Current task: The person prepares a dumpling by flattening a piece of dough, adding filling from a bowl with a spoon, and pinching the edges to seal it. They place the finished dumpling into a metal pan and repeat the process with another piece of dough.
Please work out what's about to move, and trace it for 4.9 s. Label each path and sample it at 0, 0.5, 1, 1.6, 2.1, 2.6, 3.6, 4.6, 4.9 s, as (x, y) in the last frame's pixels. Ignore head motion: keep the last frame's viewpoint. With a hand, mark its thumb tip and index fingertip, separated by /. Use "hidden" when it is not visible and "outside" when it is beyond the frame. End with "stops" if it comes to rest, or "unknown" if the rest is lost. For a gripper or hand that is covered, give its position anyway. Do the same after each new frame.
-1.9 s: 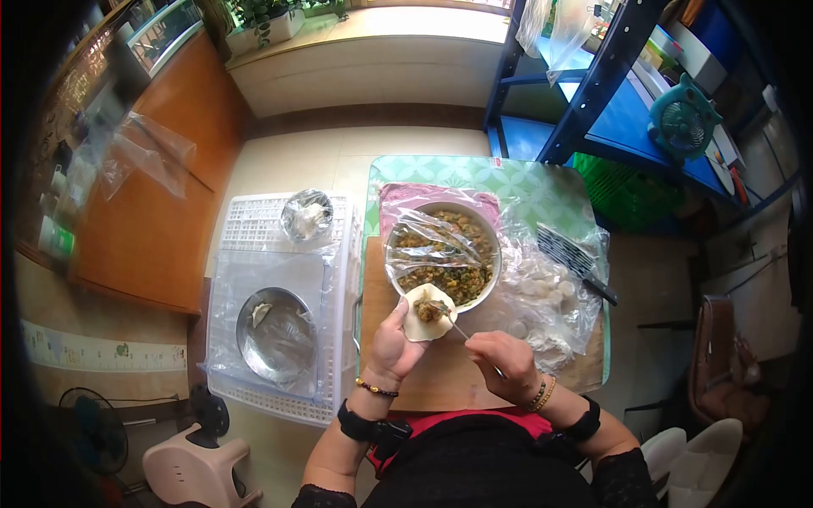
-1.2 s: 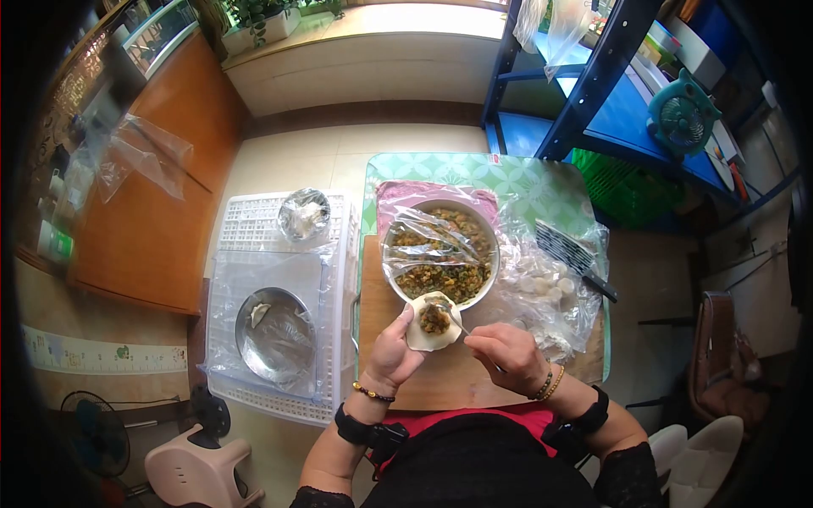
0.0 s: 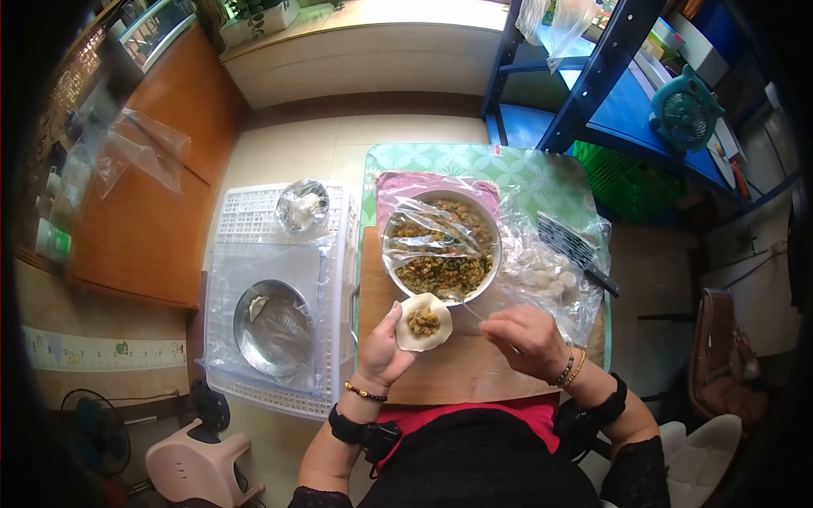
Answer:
filled dumpling wrapper: (423, 323) (429, 350) (460, 370) (465, 379) (465, 381) (468, 383) (466, 392) (472, 389) (468, 395)
left hand: (397, 303)/(426, 297) (403, 328)/(435, 325) (442, 346)/(471, 346) (449, 351)/(476, 356) (451, 353)/(479, 365) (455, 355)/(482, 368) (463, 360)/(484, 375) stops
right hand: (489, 338)/(485, 330) (499, 325)/(492, 305) (480, 363)/(482, 365) (482, 370)/(485, 365) (482, 370)/(483, 368) (485, 369)/(485, 369) (477, 377)/(481, 373) (482, 377)/(483, 373) (474, 383)/(475, 377)

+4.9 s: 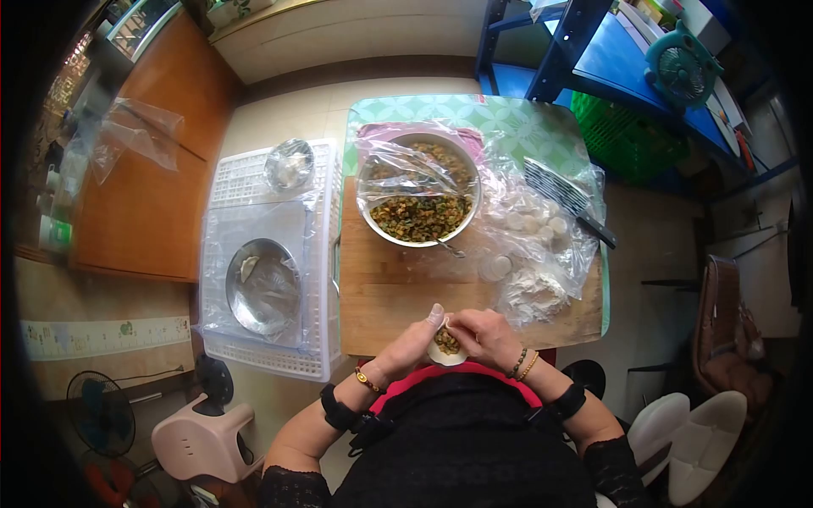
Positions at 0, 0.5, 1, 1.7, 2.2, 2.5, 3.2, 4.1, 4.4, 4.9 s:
filled dumpling wrapper: (447, 343) (442, 346) (449, 338) (446, 322) (445, 322) (444, 325) (447, 333) (451, 336) stops
left hand: (437, 305)/(464, 321) (430, 301)/(468, 325) (435, 302)/(471, 321) (451, 335)/(461, 309) (454, 331)/(456, 308) (456, 332)/(460, 311) (460, 341)/(467, 317) (466, 352)/(472, 312) (468, 351)/(477, 327) (466, 352)/(477, 332)
right hand: (452, 330)/(454, 323) (448, 332)/(456, 324) (454, 320)/(454, 310) (462, 334)/(467, 325) (465, 329)/(465, 308) (466, 326)/(466, 314) (463, 334)/(469, 321) (464, 339)/(469, 330) (460, 343)/(465, 324) (457, 343)/(462, 331)

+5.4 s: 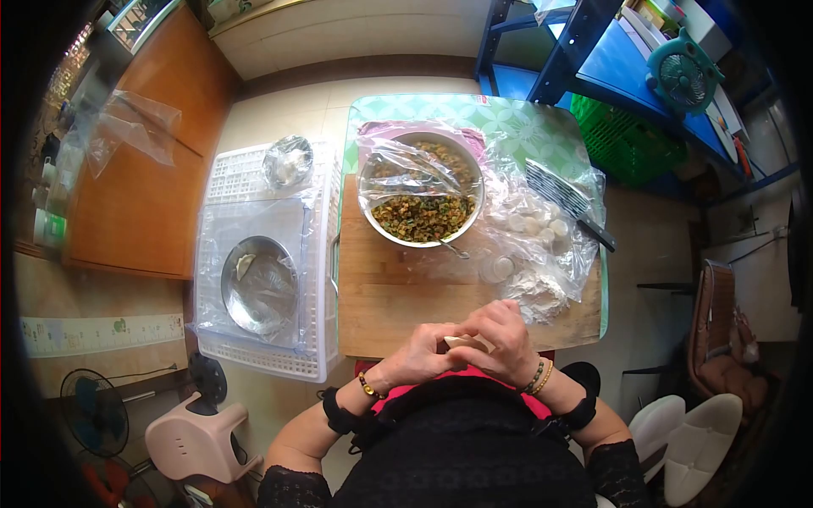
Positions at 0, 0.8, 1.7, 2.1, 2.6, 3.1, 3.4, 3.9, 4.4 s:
filled dumpling wrapper: (461, 343) (435, 324) (446, 342) (448, 347) (447, 354) (452, 350) (438, 346) (340, 316) (230, 289)
left hand: (466, 357)/(477, 346) (443, 333)/(448, 307) (452, 357)/(462, 329) (423, 323)/(467, 332) (431, 319)/(469, 340) (422, 312)/(468, 338) (415, 314)/(454, 331) (342, 320)/(347, 311) (231, 290)/(227, 294)
right hand: (456, 343)/(461, 333) (467, 353)/(478, 334) (472, 343)/(481, 340) (468, 349)/(475, 341) (455, 365)/(457, 343) (463, 355)/(470, 331) (467, 362)/(479, 349) (413, 339)/(412, 327) (399, 322)/(397, 315)

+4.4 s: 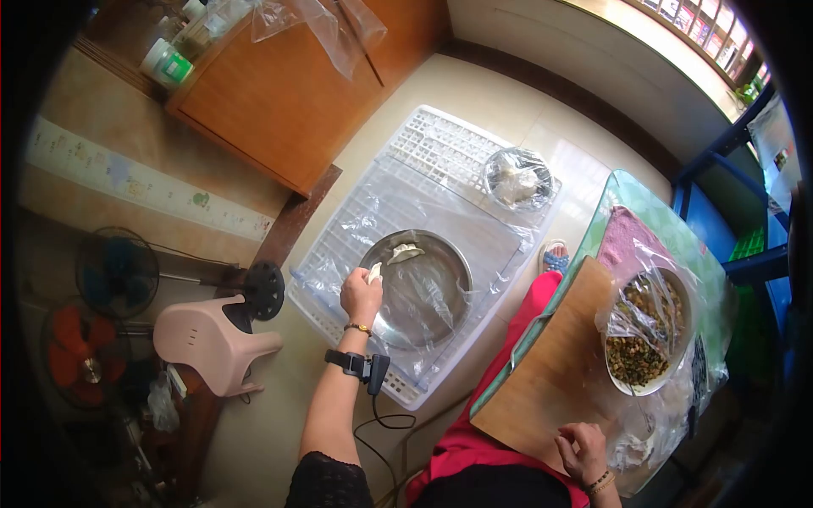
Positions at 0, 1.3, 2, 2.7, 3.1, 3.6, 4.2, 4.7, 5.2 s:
small round dough piece: hidden hidden hidden hidden (658, 403) (658, 403) (632, 441) (630, 434) (619, 444)
clear plastic cup: (637, 422) (637, 422) (637, 422) (637, 422) (637, 422) (637, 422) (637, 422) (655, 430) (670, 434)
clear plastic wrap sheet: (673, 400) (673, 400) (673, 400) (678, 397) (686, 384) (681, 390) (673, 395) stops
left hand: (378, 277)/(369, 277) (379, 273)/(369, 271) (383, 263)/(374, 258) (598, 430)/(599, 423) (609, 422)/(604, 417) (605, 417)/(604, 410) (607, 428)/(605, 424) (613, 455)/(623, 440) (619, 449)/(614, 442)
right hand: (559, 441)/(563, 435) (568, 434)/(573, 430) (592, 451)/(597, 447) (653, 428)/(659, 419) (664, 399)/(684, 384) (652, 411)/(661, 405) (627, 445)/(641, 435) (647, 439)/(667, 419) (684, 437)/(677, 429)

